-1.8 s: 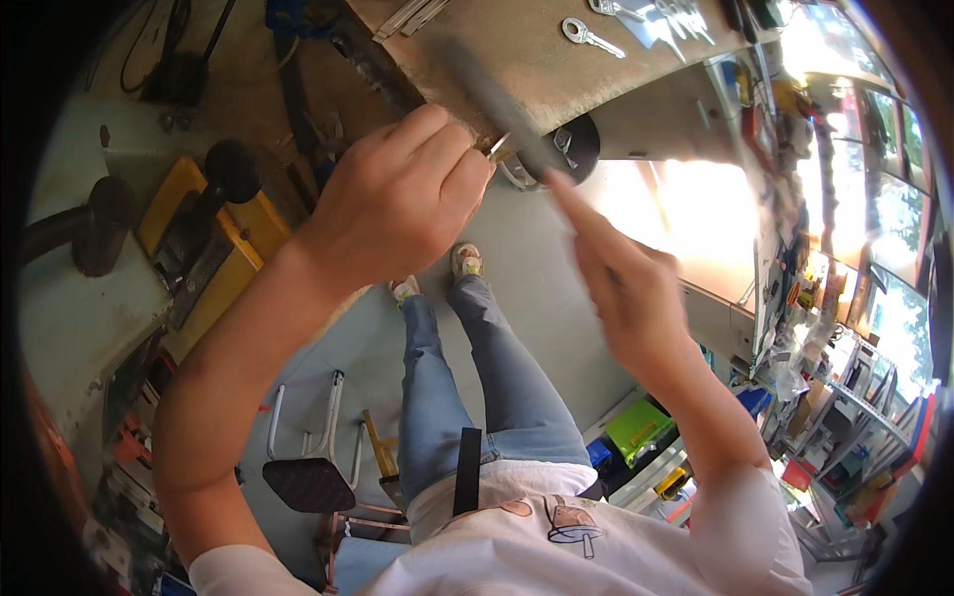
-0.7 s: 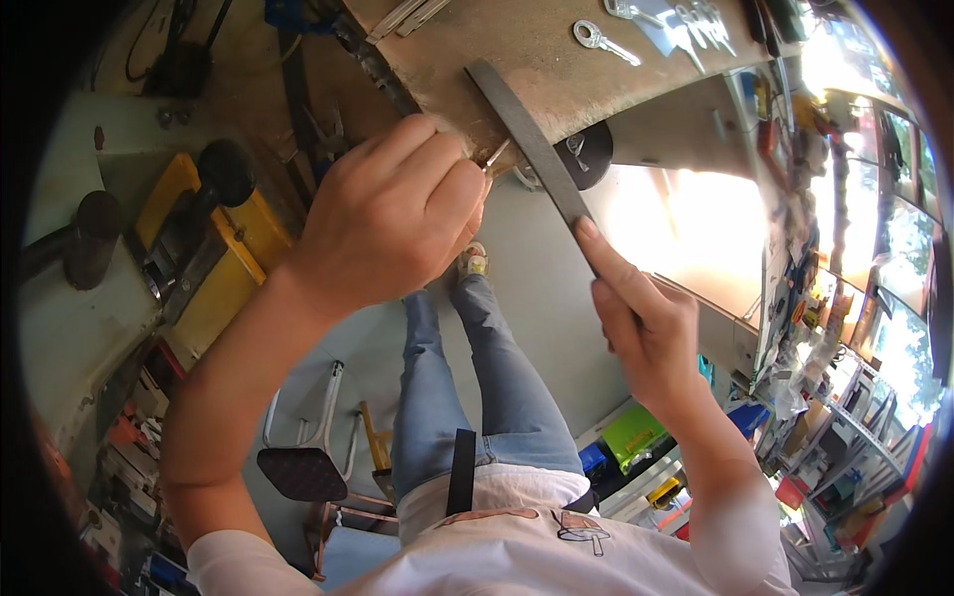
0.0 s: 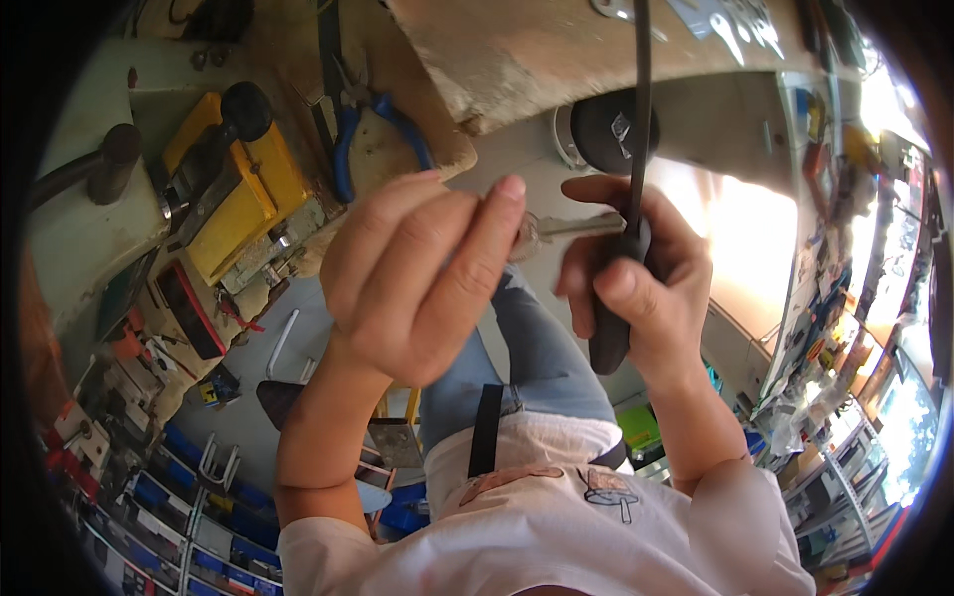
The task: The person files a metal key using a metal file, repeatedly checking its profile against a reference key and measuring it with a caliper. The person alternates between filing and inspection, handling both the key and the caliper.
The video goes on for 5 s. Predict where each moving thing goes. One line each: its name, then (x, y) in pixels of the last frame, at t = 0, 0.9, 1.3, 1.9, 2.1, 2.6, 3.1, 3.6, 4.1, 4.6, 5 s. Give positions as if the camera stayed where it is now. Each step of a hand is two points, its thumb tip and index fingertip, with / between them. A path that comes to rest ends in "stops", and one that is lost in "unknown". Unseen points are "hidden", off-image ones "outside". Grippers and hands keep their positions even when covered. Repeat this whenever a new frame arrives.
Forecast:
flat metal file with black handle: (639, 156) (767, 271) (739, 300) (714, 228) (665, 150) (527, 108) (503, 72) (503, 65) (531, 113) (543, 121) (542, 131)
silver key: (563, 228) (691, 335) (669, 367) (620, 296) (583, 237) (491, 120) (503, 122) (501, 115) (476, 111) (504, 119) (512, 130)
left hand: (487, 209)/(501, 173) (687, 377)/(653, 395) (672, 414)/(638, 430) (609, 331)/(595, 292) (506, 199)/(503, 173) (469, 149)/(465, 141) (461, 150)/(456, 153) (458, 148)/(452, 153) (470, 127)/(446, 128) (489, 136)/(467, 149) (490, 157)/(475, 164)
right hand: (576, 266)/(576, 176) (716, 337)/(694, 227) (687, 368)/(661, 254) (624, 309)/(618, 222) (599, 237)/(618, 161) (553, 223)/(553, 146) (541, 208)/(537, 121) (556, 215)/(550, 132) (556, 227)/(552, 154) (568, 245)/(566, 174) (579, 264)/(571, 193)

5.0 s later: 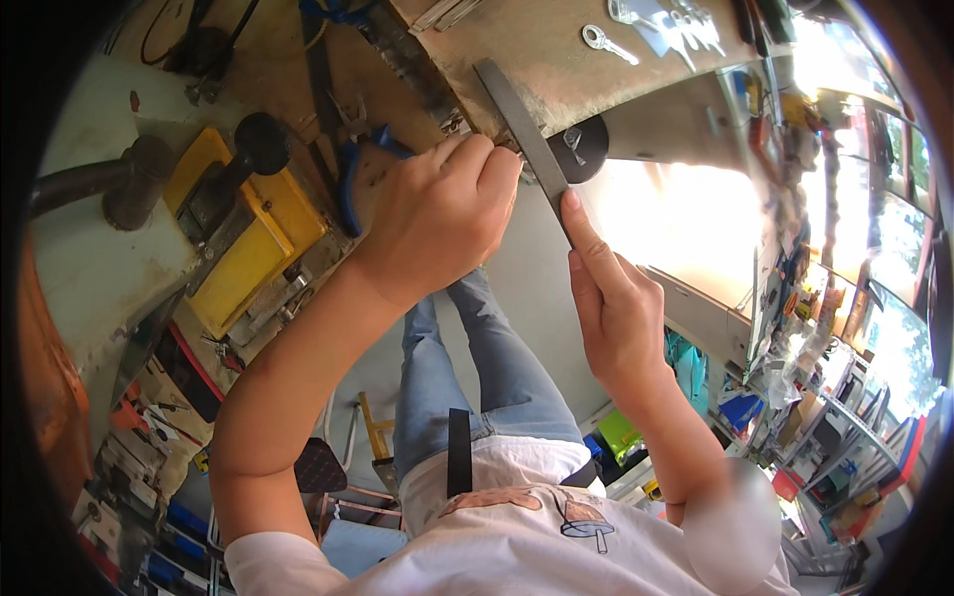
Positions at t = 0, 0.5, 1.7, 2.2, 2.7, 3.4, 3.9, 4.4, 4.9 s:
flat metal file with black handle: (537, 152) (494, 95) (514, 114) (568, 169) (755, 108) hidden hidden hidden hidden
silver key: (519, 153) hidden (519, 149) (521, 150) (648, 268) (870, 90) (871, 107) (878, 133) (872, 232)
steel vernier caliper: hidden hidden hidden hidden hidden (738, 44) (780, 44) (844, 157) (841, 264)
left hand: (499, 179)/(491, 186) (495, 165)/(483, 174) (500, 173)/(485, 184) (501, 170)/(475, 187) (646, 281)/(644, 291) (880, 110)/(862, 94) (876, 96)/(863, 98) (881, 127)/(876, 153) (878, 246)/(864, 229)
right hand: (583, 263)/(570, 202) (546, 216)/(539, 142) (564, 227)/(555, 156) (592, 274)/(596, 211) (747, 141)/(760, 112) (751, 50)/(750, 51) (782, 96)/(781, 102) (844, 205)/(836, 183) (837, 290)/(832, 261)

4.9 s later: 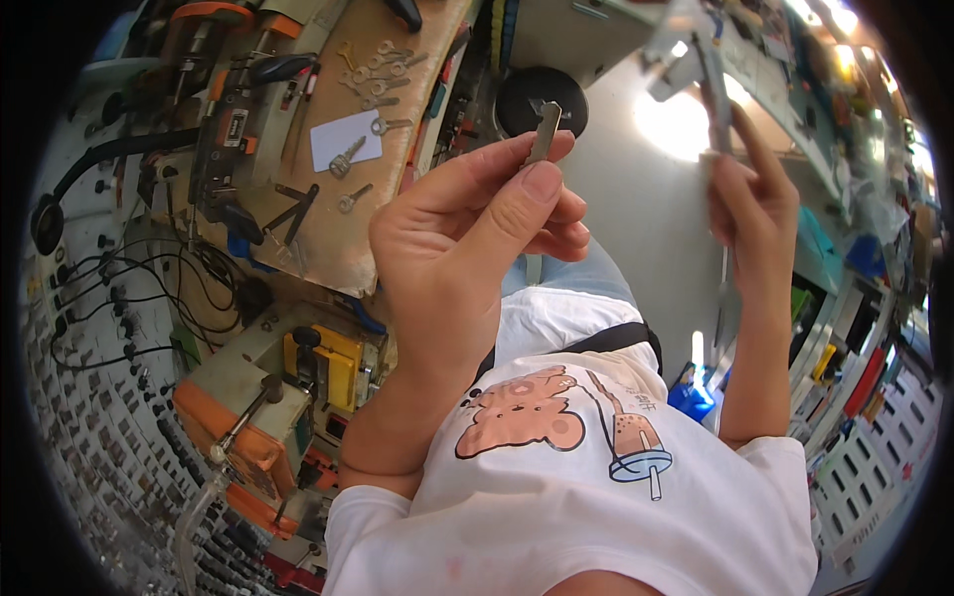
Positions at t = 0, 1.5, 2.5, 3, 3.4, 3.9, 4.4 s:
silver key: (544, 139) (595, 154) (589, 254) (582, 260) (719, 138) (760, 99) hidden
steel vernier caliper: (715, 104) (634, 135) (687, 134) (679, 124) (756, 157) (780, 227) (801, 180)
left hand: (538, 166)/(554, 132) (586, 172)/(593, 152) (583, 233)/(580, 233) (583, 234)/(580, 244) (587, 233)/(584, 238) (756, 99)/(752, 98) (743, 122)/(739, 120)
right hand: (713, 157)/(714, 104) (650, 184)/(627, 181) (690, 217)/(689, 171) (690, 219)/(690, 166) (730, 216)/(735, 192) (763, 262)/(759, 260) (788, 222)/(782, 214)

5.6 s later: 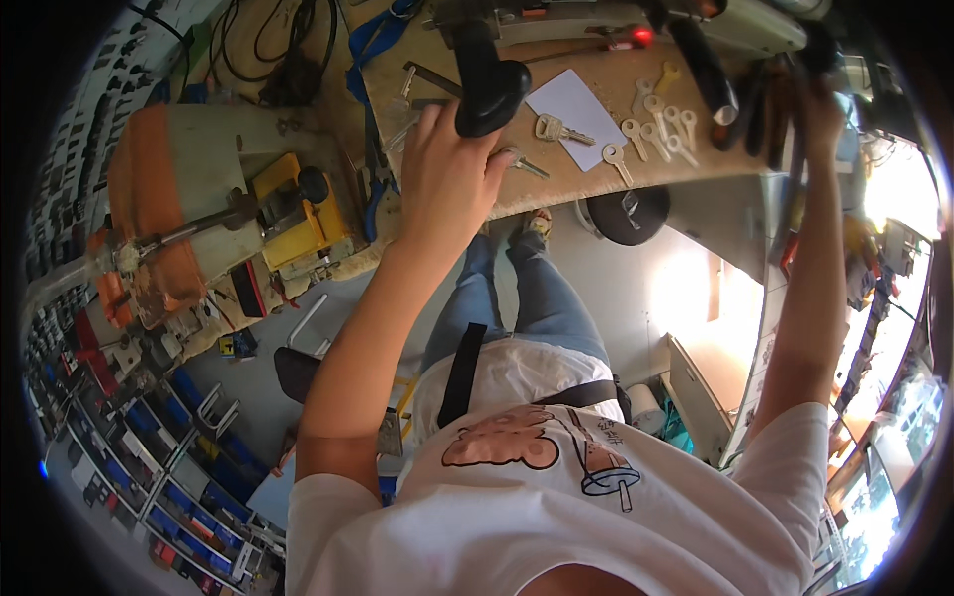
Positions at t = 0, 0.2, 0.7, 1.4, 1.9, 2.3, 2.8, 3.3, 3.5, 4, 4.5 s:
flat metal file with black handle: hidden hidden hidden hidden hidden hidden hidden hidden (758, 312) (456, 242) (469, 230)
silver key: (525, 162) (528, 161) (544, 208) (394, 402) (411, 363) (437, 319) (414, 218) (428, 216) (420, 224) (423, 221) (428, 220)
steel vernier caliper: (794, 149) (803, 149) (778, 160) hidden hidden hidden hidden hidden hidden hidden hidden
left hand: (502, 160)/(500, 133) (513, 165)/(515, 139) (523, 219)/(505, 204) (376, 378)/(367, 380) (383, 346)/(399, 362) (415, 320)/(418, 324) (412, 228)/(410, 223) (400, 227)/(397, 222) (412, 229)/(405, 225) (416, 227)/(412, 225) (427, 227)/(414, 226)
right hand: (797, 77)/(802, 71) (798, 73)/(805, 68) (666, 258)/(675, 202) (407, 404)/(417, 347) (423, 372)/(420, 316) (438, 325)/(437, 282) (676, 141)/(698, 124) (747, 106)/(773, 109) (746, 309)/(767, 274) (473, 327)/(467, 288) (480, 314)/(471, 274)

